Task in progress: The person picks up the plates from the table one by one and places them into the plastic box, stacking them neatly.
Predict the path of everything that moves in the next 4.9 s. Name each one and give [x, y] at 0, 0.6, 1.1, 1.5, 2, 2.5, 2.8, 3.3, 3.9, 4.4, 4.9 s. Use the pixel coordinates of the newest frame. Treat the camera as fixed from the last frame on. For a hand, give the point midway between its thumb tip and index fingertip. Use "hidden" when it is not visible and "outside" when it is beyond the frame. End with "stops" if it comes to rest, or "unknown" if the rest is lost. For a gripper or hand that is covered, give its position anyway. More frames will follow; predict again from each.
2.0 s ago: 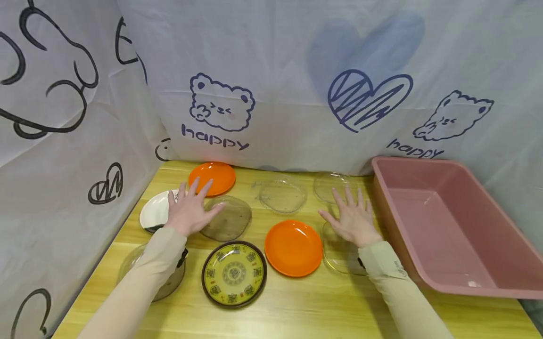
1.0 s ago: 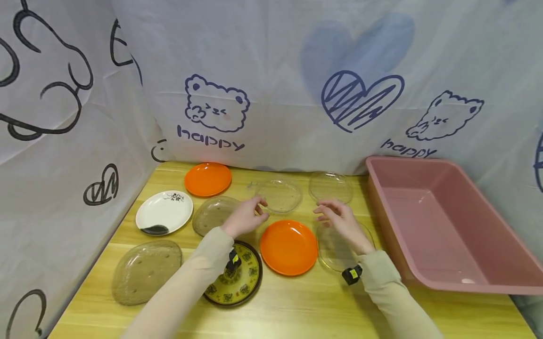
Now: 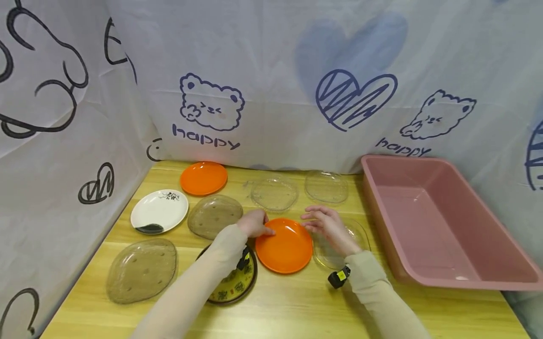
orange plate: [284, 246] [284, 247] [283, 246] [280, 241] [283, 230] [293, 217] [296, 211] [302, 207] [309, 208] [312, 210] [316, 209]
left hand: [269, 227] [268, 230] [268, 224] [267, 218] [269, 209] [274, 199] [276, 196] [279, 196] [286, 199] [289, 199] [292, 198]
right hand: [305, 209] [307, 211] [309, 211] [314, 211] [318, 210] [316, 206] [317, 203] [317, 202] [319, 204] [323, 205] [327, 205]

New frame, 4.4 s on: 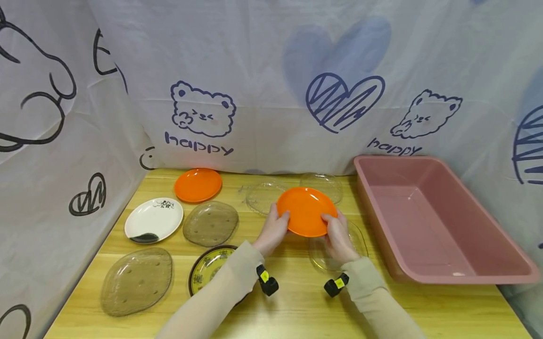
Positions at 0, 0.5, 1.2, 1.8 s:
orange plate: [307, 212] [311, 211] [328, 200] [371, 180]
left hand: [284, 202] [286, 201] [288, 194] [316, 196]
right hand: [318, 207] [322, 206] [338, 196] [378, 177]

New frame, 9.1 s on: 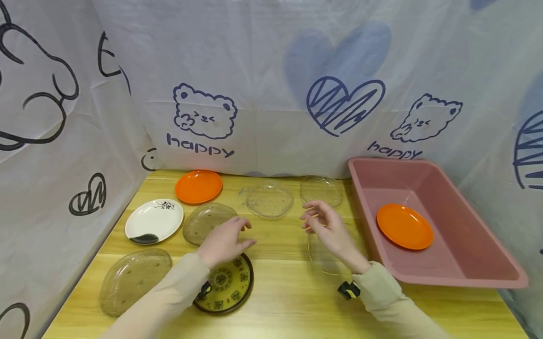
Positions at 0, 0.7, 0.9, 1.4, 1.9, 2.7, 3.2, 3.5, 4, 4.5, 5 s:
yellow patterned plate with dark rim: [222, 280] [222, 280] [221, 280] [220, 280] [223, 279] [245, 269] [254, 262] [258, 260] [262, 255] [269, 246] [276, 234]
left hand: [253, 231] [209, 253] [208, 252] [207, 259] [210, 262] [229, 259] [240, 253] [243, 250] [247, 241] [254, 232] [256, 224]
right hand: [302, 209] [268, 227] [264, 230] [262, 235] [259, 238] [273, 228] [283, 226] [285, 225] [290, 223] [297, 217] [296, 212]

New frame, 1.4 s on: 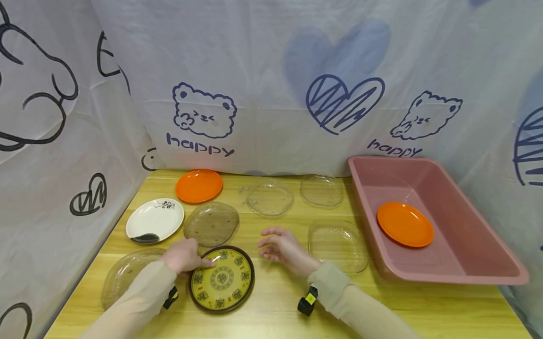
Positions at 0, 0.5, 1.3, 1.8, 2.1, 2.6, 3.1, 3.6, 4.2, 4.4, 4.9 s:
yellow patterned plate with dark rim: [221, 279] [224, 278] [246, 268] [254, 261] [259, 258] [263, 254] [270, 245] [277, 233] [282, 230] [283, 227] [285, 226]
left hand: [208, 258] [211, 261] [230, 258] [240, 252] [243, 249] [248, 240] [254, 231] [256, 223] [261, 220] [262, 218] [265, 218]
right hand: [262, 234] [260, 236] [273, 227] [284, 225] [286, 224] [290, 221] [297, 216] [296, 210] [293, 216] stops

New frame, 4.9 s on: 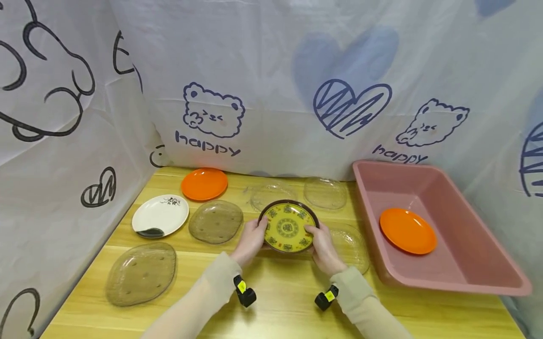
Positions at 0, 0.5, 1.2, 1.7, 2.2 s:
yellow patterned plate with dark rim: [288, 227] [294, 225] [302, 218] [317, 208] [344, 196]
left hand: [269, 218] [271, 214] [271, 211] [277, 210] [288, 212]
right hand: [300, 218] [304, 218] [312, 214] [326, 208] [353, 195]

